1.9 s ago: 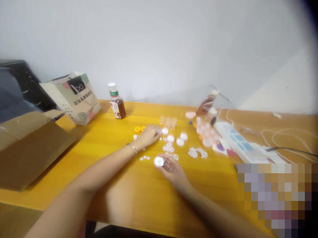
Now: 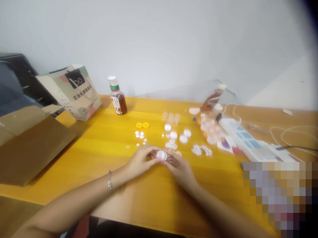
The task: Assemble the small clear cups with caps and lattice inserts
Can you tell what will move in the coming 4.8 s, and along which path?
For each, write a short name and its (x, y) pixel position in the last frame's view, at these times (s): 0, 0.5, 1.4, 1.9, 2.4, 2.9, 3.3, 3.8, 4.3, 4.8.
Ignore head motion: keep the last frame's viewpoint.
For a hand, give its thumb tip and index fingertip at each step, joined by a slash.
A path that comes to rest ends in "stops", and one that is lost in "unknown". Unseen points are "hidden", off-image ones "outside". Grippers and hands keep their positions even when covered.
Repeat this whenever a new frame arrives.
white round cap base: (163, 157) (162, 160) (160, 163) (158, 168) stops
white round cap disc: (161, 155) (161, 158) (160, 161) (158, 167) (157, 169) stops
white lattice insert: hidden hidden hidden hidden hidden hidden hidden (168, 149) (165, 154) (165, 155)
small white lattice piece: hidden hidden hidden hidden hidden hidden (166, 139) (160, 146) (163, 153) (163, 153)
left hand: (162, 159)/(163, 152) (162, 163)/(162, 158) (161, 168)/(163, 162) (157, 172)/(162, 167) (162, 161)/(162, 153) (170, 138)/(170, 140) (166, 140)/(166, 140) (161, 148)/(162, 141) (162, 153)/(167, 150) (161, 153)/(168, 152)
right hand: (163, 161)/(161, 151) (164, 163)/(162, 153) (163, 162)/(164, 156) (198, 143)/(198, 142) (190, 148)/(187, 149) (181, 154)/(176, 152) (182, 154)/(177, 153) (169, 151)/(169, 151) (167, 154)/(164, 152) (168, 155)/(164, 155)

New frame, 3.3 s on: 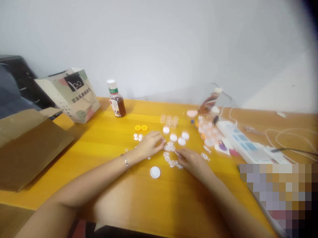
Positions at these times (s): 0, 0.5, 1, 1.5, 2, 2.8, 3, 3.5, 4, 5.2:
white lattice insert: hidden (166, 152) (163, 157) (163, 158) (164, 159) (178, 145) (174, 149) (168, 152) (167, 154) (163, 160)
small white lattice piece: (164, 142) (158, 149) (161, 156) (161, 156) (162, 157) (159, 152) (159, 151) (157, 148) (156, 151) (161, 159)
left hand: (164, 143)/(164, 143) (159, 151)/(160, 144) (161, 156)/(165, 153) (159, 157)/(166, 155) (162, 157)/(167, 154) (161, 156)/(168, 152) (164, 157)/(168, 155) (157, 152)/(157, 154) (154, 152)/(158, 149) (159, 159)/(167, 154)
right hand: (180, 157)/(175, 155) (167, 154)/(167, 154) (165, 157)/(162, 155) (166, 158)/(162, 158) (164, 159)/(163, 160) (179, 150)/(181, 143) (175, 152)/(176, 150) (169, 155)/(169, 157) (168, 157)/(168, 159) (165, 161)/(164, 164)

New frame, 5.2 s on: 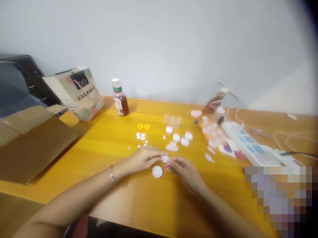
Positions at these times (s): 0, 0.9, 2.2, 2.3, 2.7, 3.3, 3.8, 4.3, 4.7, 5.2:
white round cap base: (158, 172) (158, 172) (157, 174) (157, 173) (157, 173) (158, 174) (158, 170) (162, 166) (163, 164) (164, 159)
white round cap disc: (158, 171) (158, 171) (157, 173) (157, 172) (157, 172) (158, 174) (158, 169) (162, 164) (163, 162) (164, 157)
white lattice insert: (165, 159) (165, 158) (158, 169) (158, 167) (157, 167) (157, 170) (157, 165) (161, 160) (162, 157) (164, 153)
small clear cup: (166, 119) (166, 119) (166, 119) (166, 119) (166, 119) (166, 119) (166, 119) (166, 119) (167, 118) (161, 126)
left hand: (162, 159)/(171, 154) (166, 159)/(168, 157) (158, 170)/(163, 170) (159, 169)/(163, 167) (157, 168)/(163, 169) (158, 172)/(161, 175) (158, 168)/(161, 167) (163, 165)/(166, 160) (167, 119)/(167, 111) (160, 125)/(160, 120)
right hand: (168, 160)/(167, 163) (167, 161)/(169, 164) (159, 176)/(161, 175) (158, 177)/(159, 174) (158, 176)/(162, 175) (159, 176)/(160, 174) (157, 174)/(155, 169) (159, 169)/(158, 163) (161, 167)/(159, 158) (162, 162)/(161, 154)

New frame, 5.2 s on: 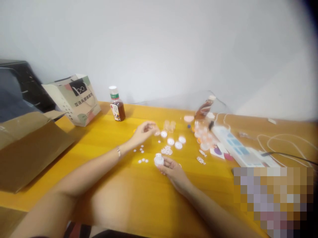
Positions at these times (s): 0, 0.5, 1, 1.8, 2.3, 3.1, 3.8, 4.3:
white round cap base: (159, 162) (159, 164) (158, 168) (157, 170) (157, 171) (157, 171) (159, 169) (161, 165)
white round cap disc: (159, 161) (159, 163) (158, 167) (157, 169) (157, 170) (157, 170) (159, 169) (160, 164)
white lattice insert: (158, 156) (158, 158) (158, 163) (156, 166) hidden hidden hidden (157, 160)
small clear cup: (156, 130) (157, 155) (157, 160) (154, 164) (153, 164) (154, 166) (153, 162) (155, 159)
left hand: (155, 129)/(155, 125) (158, 159)/(160, 152) (157, 162)/(162, 155) (153, 162)/(159, 160) (153, 167)/(160, 161) (152, 169)/(161, 166) (157, 165)/(157, 162) (159, 167)/(158, 161)
right hand: (157, 166)/(156, 158) (156, 167)/(155, 160) (157, 170)/(156, 170) (155, 173)/(152, 167) (154, 174)/(153, 166) (155, 175)/(152, 166) (156, 174)/(153, 166) (163, 167)/(157, 169)

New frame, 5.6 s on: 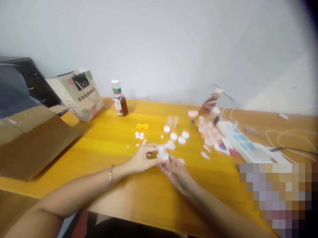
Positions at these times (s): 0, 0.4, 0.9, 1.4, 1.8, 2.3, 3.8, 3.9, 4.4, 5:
white round cap base: (164, 157) (163, 156) (162, 159) (162, 160) (161, 161) (160, 165) (158, 163) (158, 165) (158, 166) (158, 168)
white round cap disc: (163, 155) (162, 154) (162, 158) (162, 158) (161, 160) (160, 163) (158, 162) (158, 164) (158, 164) (158, 167)
small clear cup: (162, 151) (162, 152) (162, 154) (161, 153) (160, 156) (159, 161) (157, 160) (157, 162) (157, 161) (157, 164)
left hand: (165, 160)/(166, 157) (163, 158)/(166, 152) (163, 159)/(167, 151) (162, 155)/(162, 152) (165, 159)/(164, 153) (159, 161)/(166, 154) (159, 167)/(162, 157) (157, 172)/(169, 164) (159, 163)/(154, 161) (158, 167)/(167, 166)
right hand: (166, 162)/(163, 155) (166, 158)/(160, 149) (165, 158)/(159, 151) (164, 160)/(160, 151) (161, 163)/(157, 156) (160, 164)/(155, 156) (160, 166)/(153, 157) (160, 167)/(154, 158) stops

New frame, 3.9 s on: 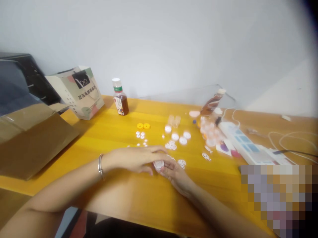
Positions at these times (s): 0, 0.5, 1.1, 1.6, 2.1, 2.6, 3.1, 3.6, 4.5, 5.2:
white round cap base: (159, 166) (159, 166) (159, 169) (159, 165) (158, 163) (157, 165) (160, 161) (159, 163) (160, 159) (160, 160)
white round cap disc: (159, 165) (159, 165) (159, 167) (159, 163) (158, 162) (157, 163) (141, 168) hidden hidden hidden
small clear cup: (158, 163) (158, 162) (158, 165) (155, 152) (126, 139) stops
left hand: (158, 173)/(171, 165) (161, 164)/(154, 162) (159, 168)/(168, 167) (155, 149)/(155, 147) (128, 139)/(128, 136) (160, 172)/(167, 163) (143, 172)/(145, 167) (159, 167)/(165, 160) (158, 161)/(160, 160) (155, 163)/(156, 161)
right hand: (161, 167)/(155, 159) (160, 169)/(153, 158) (160, 169)/(153, 160) (161, 167)/(156, 158) (160, 166)/(155, 156) (159, 168)/(153, 159) (161, 163)/(157, 155) (162, 164)/(156, 154) (161, 161)/(159, 156) (161, 161)/(158, 156)

